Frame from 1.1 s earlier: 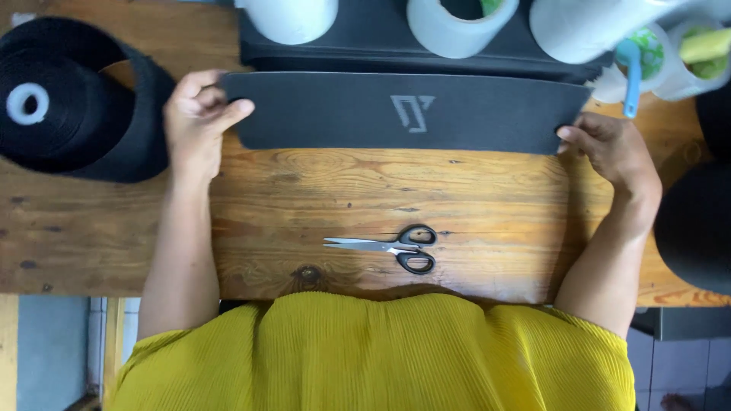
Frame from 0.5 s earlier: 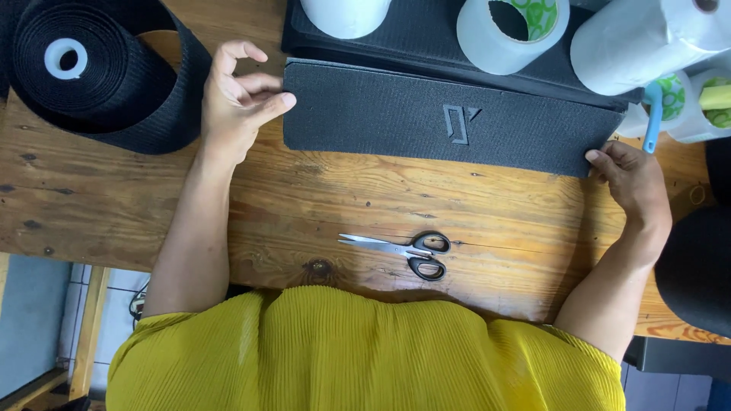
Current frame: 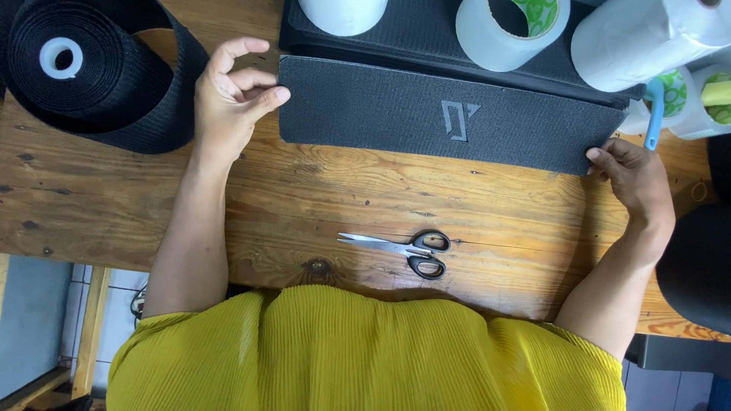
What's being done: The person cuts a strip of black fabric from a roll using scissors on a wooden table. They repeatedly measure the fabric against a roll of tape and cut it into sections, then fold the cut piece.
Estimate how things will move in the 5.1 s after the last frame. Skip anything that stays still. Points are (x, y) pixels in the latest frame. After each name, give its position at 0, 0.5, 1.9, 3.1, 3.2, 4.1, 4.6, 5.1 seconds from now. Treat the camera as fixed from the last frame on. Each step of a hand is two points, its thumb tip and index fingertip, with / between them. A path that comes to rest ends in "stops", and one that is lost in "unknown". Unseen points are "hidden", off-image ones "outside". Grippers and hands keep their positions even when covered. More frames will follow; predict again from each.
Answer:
black fabric strip with logo: (448, 115) (445, 116) (427, 121) (445, 124) (446, 125) (442, 128) (441, 126) (435, 126)
left hand: (289, 91)/(265, 49) (286, 92)/(276, 64) (263, 86)/(257, 70) (290, 96)/(278, 70) (290, 97)/(284, 74) (293, 102)/(286, 83) (290, 98)/(283, 82) (280, 91)/(274, 75)

